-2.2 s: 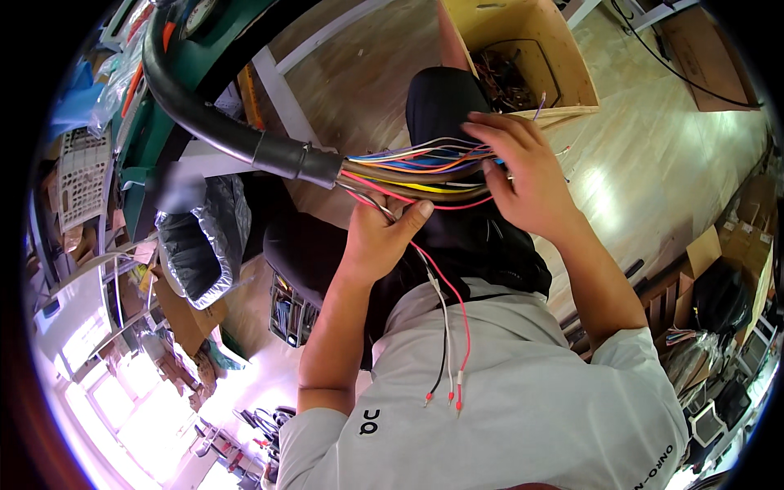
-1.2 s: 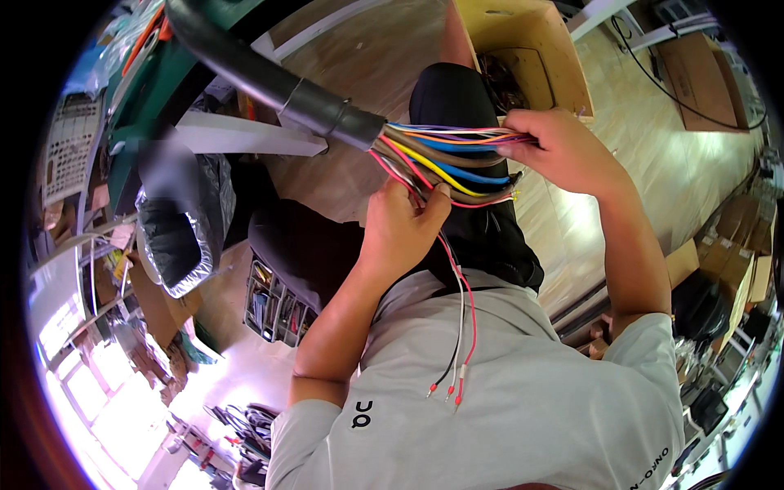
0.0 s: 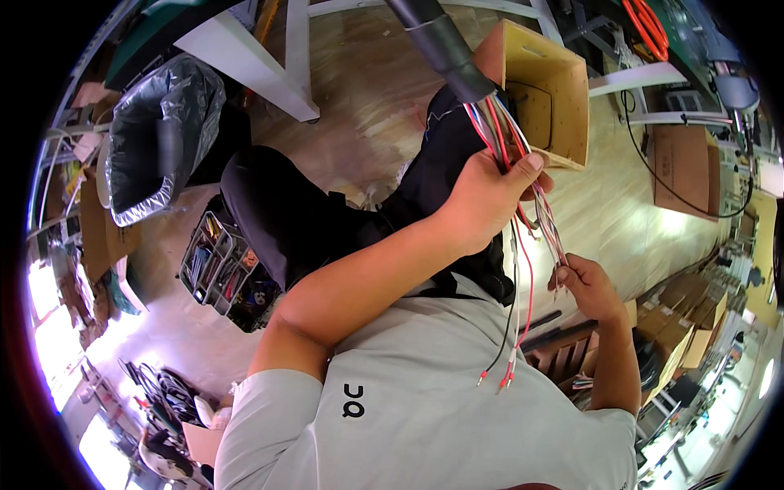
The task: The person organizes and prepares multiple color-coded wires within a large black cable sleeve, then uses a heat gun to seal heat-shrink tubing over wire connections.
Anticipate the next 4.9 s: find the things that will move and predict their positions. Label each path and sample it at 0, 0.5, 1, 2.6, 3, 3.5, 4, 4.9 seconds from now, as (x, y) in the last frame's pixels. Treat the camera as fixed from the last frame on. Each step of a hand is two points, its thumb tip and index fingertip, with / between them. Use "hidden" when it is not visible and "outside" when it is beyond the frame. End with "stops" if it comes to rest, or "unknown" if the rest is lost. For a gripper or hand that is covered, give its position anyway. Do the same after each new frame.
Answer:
thick black cable with colored wires: (466, 80) (471, 67) (435, 52) hidden hidden hidden hidden hidden
left hand: (541, 158)/(545, 164) (547, 156)/(539, 171) (498, 66)/(495, 79) unknown
right hand: (560, 272)/(557, 278) (515, 200)/(534, 149) (506, 197)/(521, 191) unknown

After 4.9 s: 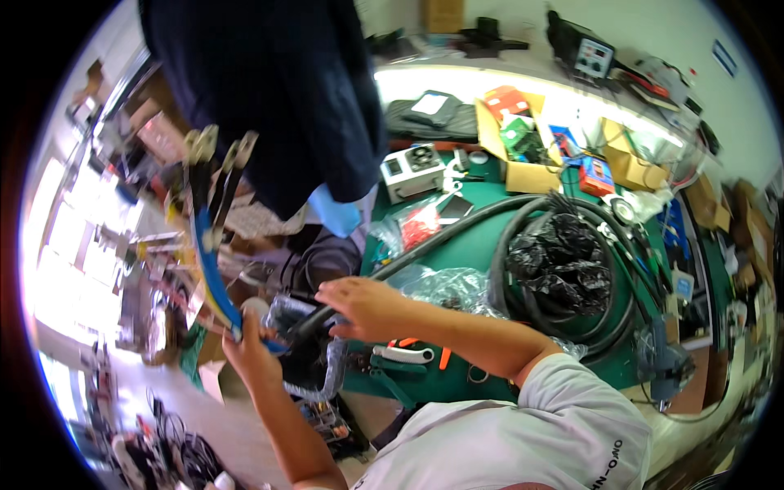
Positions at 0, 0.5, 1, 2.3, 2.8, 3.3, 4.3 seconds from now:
thick black cable with colored wires: (300, 333) (305, 337) (299, 343) (313, 353) (305, 339) (314, 361) (315, 375)
black heat gun: (559, 34) (559, 34) (559, 34) (565, 23) (546, 106) (410, 321) (325, 268)
left hand: (249, 308)/(249, 313) (231, 329)/(239, 340) (222, 335)/(233, 347) (247, 353)/(256, 361) (254, 321)/(245, 322) (236, 361)/(246, 369) (257, 381)/(272, 389)
right hand: (341, 328)/(326, 293) (596, 70)/(614, 42) (585, 69)/(590, 33) (559, 26)/(561, 42) (576, 150)/(571, 119) (472, 305)/(437, 290) (374, 282)/(357, 250)

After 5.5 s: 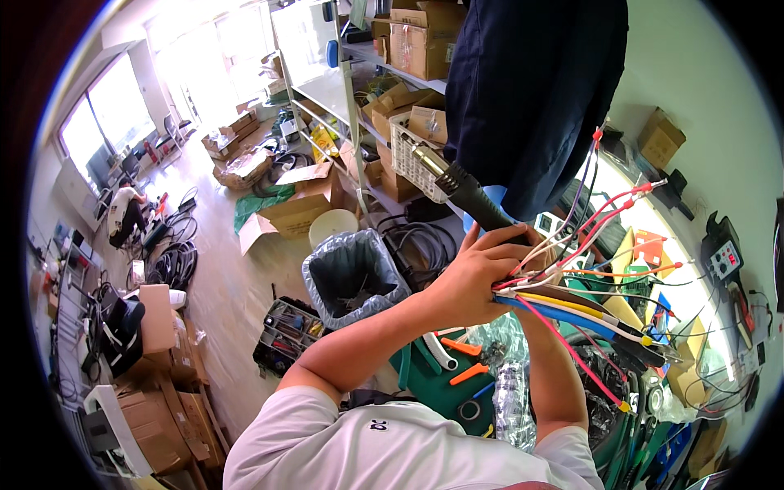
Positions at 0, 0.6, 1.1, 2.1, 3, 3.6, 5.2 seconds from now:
thick black cable with colored wires: (527, 288) (483, 263) (482, 254) (437, 272) (408, 296) (407, 296) (400, 329)
black heat gun: (469, 196) hidden hidden (552, 290) (490, 304) (482, 305) (479, 313)
left hand: (512, 296)/(542, 267) (494, 275)/(500, 250) (502, 263)/(494, 250) (407, 227)/(403, 238) (345, 287)/(351, 302) (347, 292)/(353, 308) (375, 362)/(364, 334)
right hand: (493, 269)/(515, 233) (497, 264)/(503, 245) (481, 284)/(493, 262) (565, 284)/(560, 284) (496, 298)/(499, 292) (489, 299)/(494, 292) (489, 301)/(494, 301)

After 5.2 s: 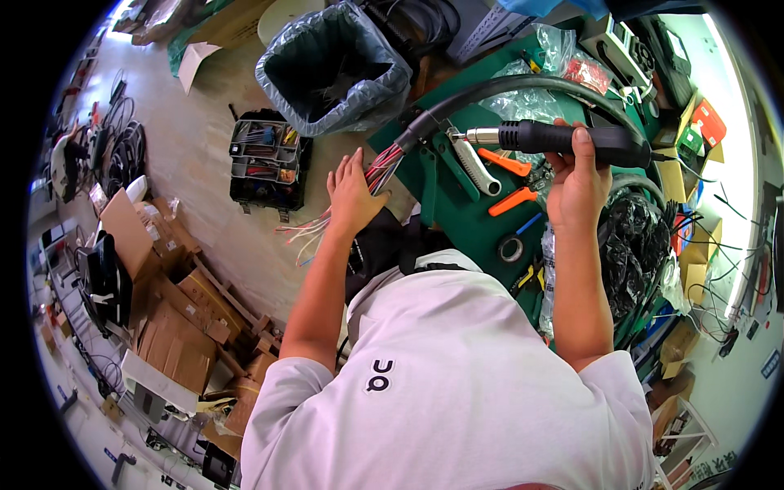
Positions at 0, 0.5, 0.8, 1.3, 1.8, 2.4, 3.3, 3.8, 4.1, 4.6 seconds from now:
thick black cable with colored wires: (412, 135) (425, 127) (465, 132) (473, 131) (469, 131) stops
black heat gun: (557, 140) (597, 178) (647, 231) (632, 196) (624, 188) (620, 183) (618, 176) stops
left hand: (380, 187)/(359, 150) (394, 199)/(387, 190) (425, 239)/(418, 223) (442, 214)/(430, 172) (438, 209)/(426, 213) (434, 209)/(425, 209) stops
right hand: (583, 130)/(578, 125) (632, 181)/(623, 164) (672, 237)/(667, 204) (656, 200)/(654, 174) (649, 192)/(645, 164) (644, 186)/(637, 158) (639, 177)/(633, 150) stops

